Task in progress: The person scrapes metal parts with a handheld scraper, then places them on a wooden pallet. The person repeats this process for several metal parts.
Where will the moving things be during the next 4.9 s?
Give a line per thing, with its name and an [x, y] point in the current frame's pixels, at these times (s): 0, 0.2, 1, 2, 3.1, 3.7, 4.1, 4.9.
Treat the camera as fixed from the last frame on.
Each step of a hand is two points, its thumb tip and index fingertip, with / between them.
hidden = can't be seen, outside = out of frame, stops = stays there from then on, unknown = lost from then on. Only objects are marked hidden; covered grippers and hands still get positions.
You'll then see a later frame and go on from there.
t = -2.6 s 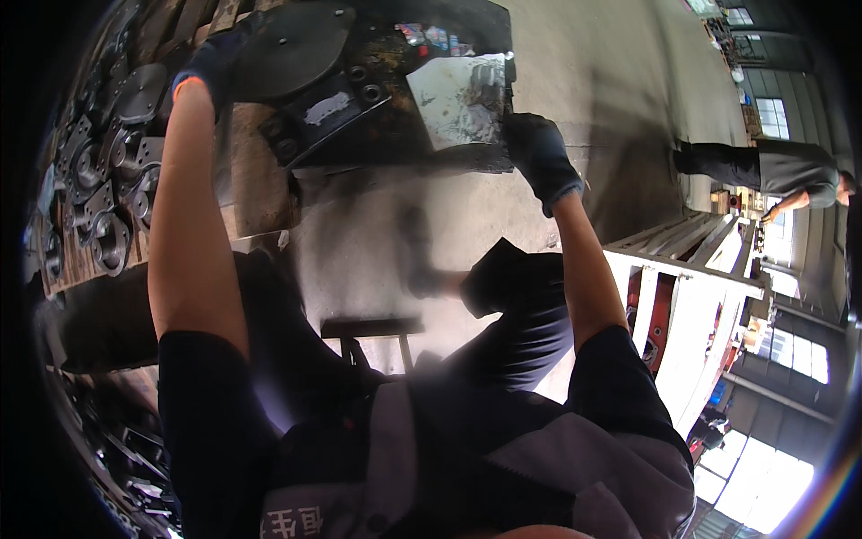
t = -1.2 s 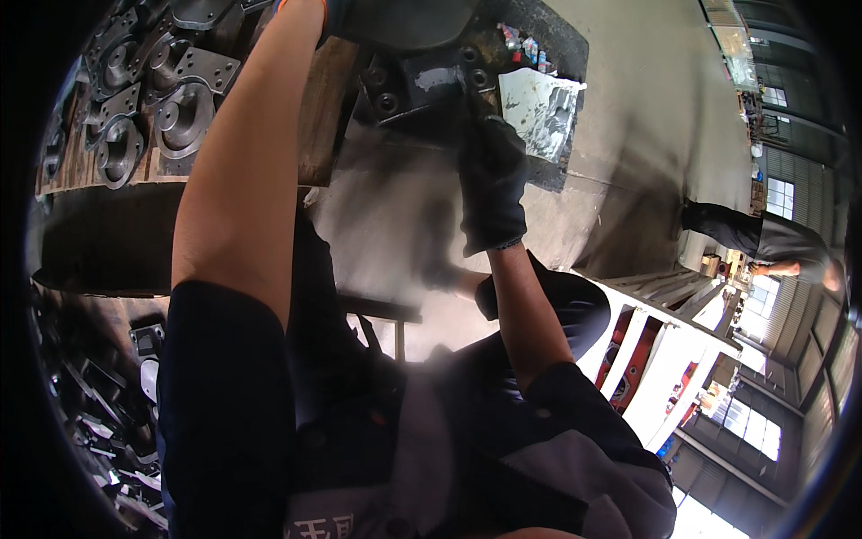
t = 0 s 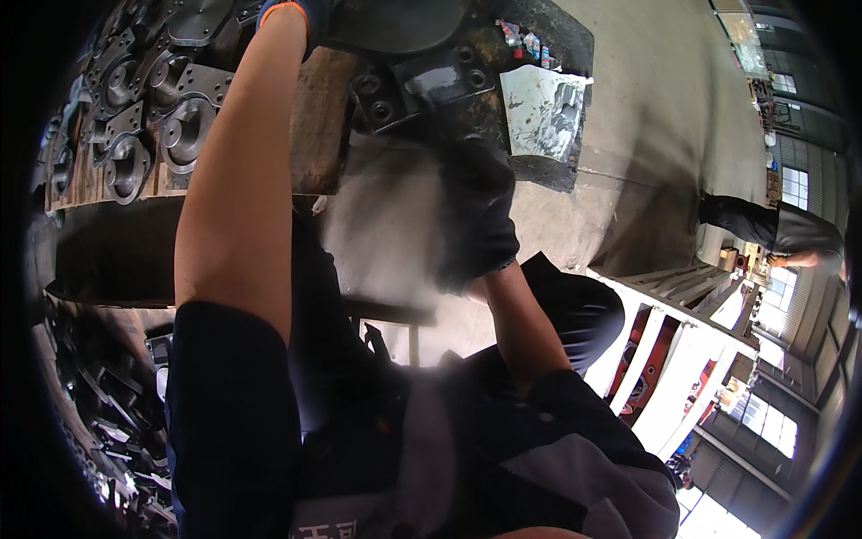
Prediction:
flat metal scraper blade: [470, 104] [469, 105] [432, 109] [468, 100] [440, 117] [468, 104] [445, 105] [464, 105]
left hand: outside outside outside outside [338, 0]/outside [337, 1]/outside [335, 1]/outside [323, 3]/outside
right hand: [452, 157]/[449, 149] [474, 147]/[476, 137] [440, 148]/[433, 137] [480, 144]/[471, 120] [441, 145]/[433, 114] [474, 140]/[468, 122] [456, 142]/[449, 110] [470, 144]/[466, 119]

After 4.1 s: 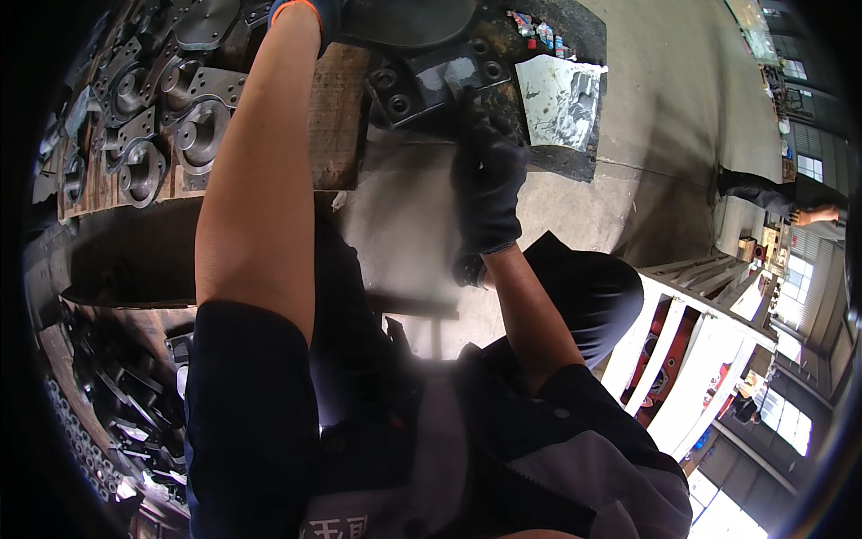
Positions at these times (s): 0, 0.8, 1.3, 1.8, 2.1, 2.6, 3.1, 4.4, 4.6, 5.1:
flat metal scraper blade: [461, 97] [480, 96] [456, 97] [415, 127] [530, 80] [480, 51] outside outside outside outside
metal bracket with oval flange: [423, 43] [423, 43] [423, 44] [423, 43] [423, 44] [377, 40] [163, 442] [258, 462] [259, 473] [259, 473]
left hand: outside [331, 2]/outside [327, 9]/outside [328, 14]/outside [326, 10]/outside outside [166, 442]/[169, 437] [239, 472]/[237, 475] [283, 451]/[281, 448] [263, 353]/[268, 350]
right hand: [474, 134]/[465, 102] [487, 135]/[482, 110] [467, 121]/[468, 117] [457, 151]/[456, 126] [490, 122]/[490, 102] [473, 68]/[425, 60] [385, 3]/outside [556, 2]/outside [552, 12]/outside [493, 18]/outside

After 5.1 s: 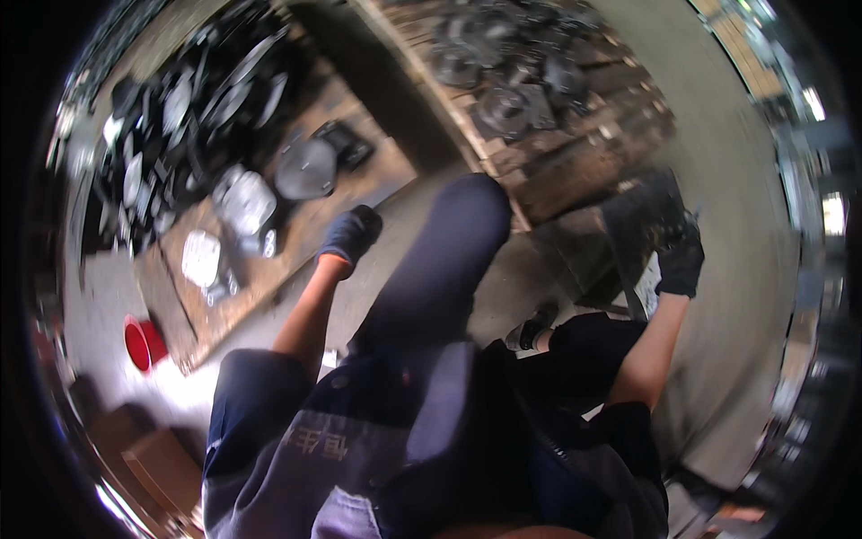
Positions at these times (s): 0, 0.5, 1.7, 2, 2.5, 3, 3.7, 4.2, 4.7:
flat metal scraper blade: [692, 222] [698, 262] [676, 251] [670, 249] [674, 251] [666, 248] [708, 328] [657, 328] [659, 323]
metal bracket with oval flange: [510, 110] [510, 110] [562, 173] [553, 161] [520, 137] [524, 134] [648, 194] [630, 199] [608, 187]
left hand: [384, 222]/[381, 228] [472, 181]/[467, 174] [560, 172]/[550, 165] [553, 144]/[549, 150] [492, 119]/[486, 127] [512, 115]/[508, 114] [665, 171]/[657, 164] [652, 167]/[642, 156] [625, 150]/[617, 142]
right hand: [677, 229]/[686, 217] [688, 283]/[689, 269] [675, 269]/[672, 261] [670, 275]/[672, 258] [674, 267]/[672, 261] [667, 269]/[668, 257] [697, 338]/[700, 329] [659, 344]/[659, 341] [659, 337]/[658, 334]

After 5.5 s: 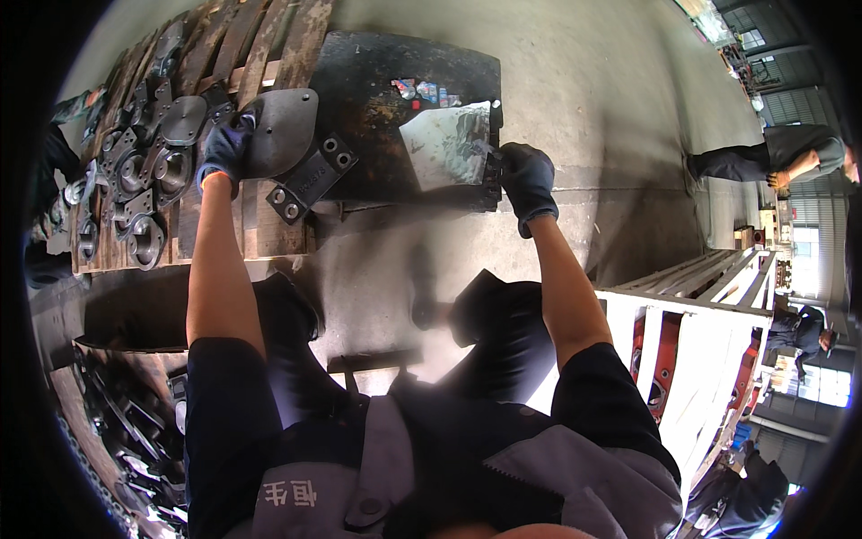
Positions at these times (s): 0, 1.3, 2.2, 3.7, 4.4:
flat metal scraper blade: [490, 151] [334, 171] [343, 170] [464, 141] [495, 146]
metal bracket with oval flange: [288, 146] [311, 144] [314, 142] [306, 146] [302, 147]
left hand: [250, 115]/[244, 113] [273, 102]/[268, 108] [272, 102]/[268, 108] [277, 110]/[267, 122] [265, 111]/[257, 116]
right hand: [500, 164]/[503, 158] [363, 181]/[339, 167] [375, 173]/[359, 163] [483, 143]/[472, 131] [516, 160]/[507, 152]

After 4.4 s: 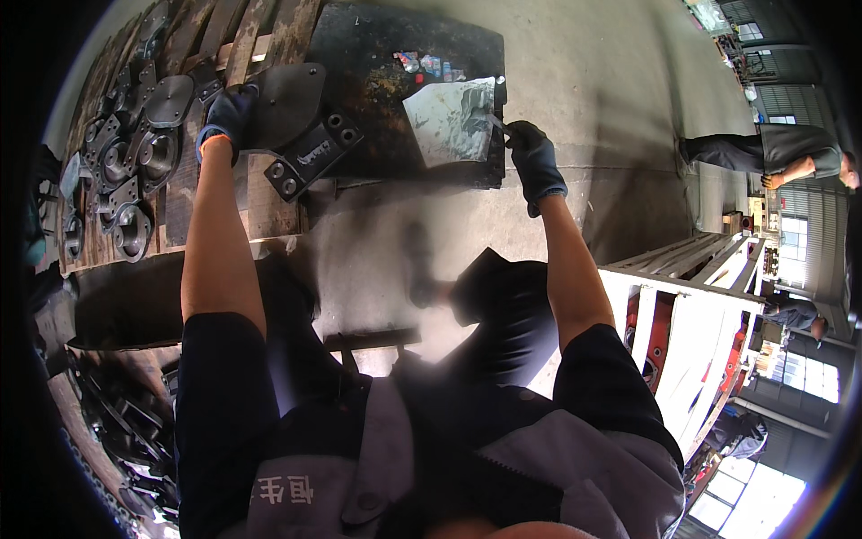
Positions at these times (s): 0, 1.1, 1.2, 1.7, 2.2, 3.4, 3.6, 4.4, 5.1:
flat metal scraper blade: [496, 123] [335, 146] [326, 149] [333, 148] [330, 149] [346, 144] [348, 142] [342, 150] [338, 159]
metal bracket with oval flange: [294, 124] [309, 117] [307, 117] [312, 116] stops
left hand: [255, 87]/[245, 93] [267, 81]/[256, 83] [267, 80]/[257, 84] [259, 90]/[260, 78] [262, 82]/[249, 87] [255, 95]/[258, 79] [263, 85]/[255, 83] [240, 103]/[261, 81] [253, 94]/[263, 79]
right hand: [516, 137]/[507, 129] [369, 154]/[348, 135] [360, 152]/[343, 136] [373, 149]/[352, 132] [371, 141]/[340, 133] [386, 156]/[355, 134] [388, 159]/[362, 137] [362, 177]/[356, 162] [355, 189]/[345, 169]

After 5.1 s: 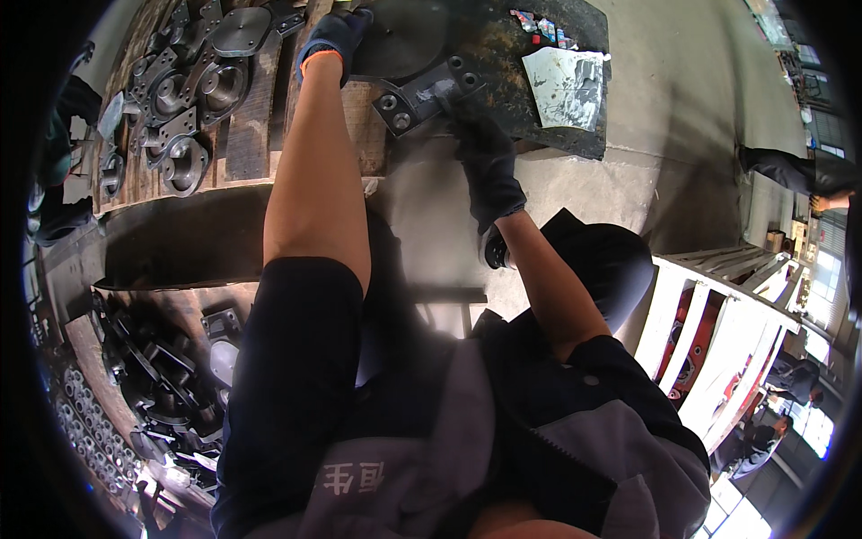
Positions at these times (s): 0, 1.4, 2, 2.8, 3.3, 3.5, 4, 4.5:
flat metal scraper blade: [446, 102] [458, 102] [444, 100] [435, 127] [457, 93] [450, 98] [440, 105] [430, 124]
left hand: [339, 29]/[351, 16] [338, 33]/[347, 20] [332, 32]/[343, 21] [357, 24]/[347, 19] [345, 27]/[339, 21] [342, 32]/[337, 26] [352, 27]/[348, 21] [352, 24]/[343, 21]

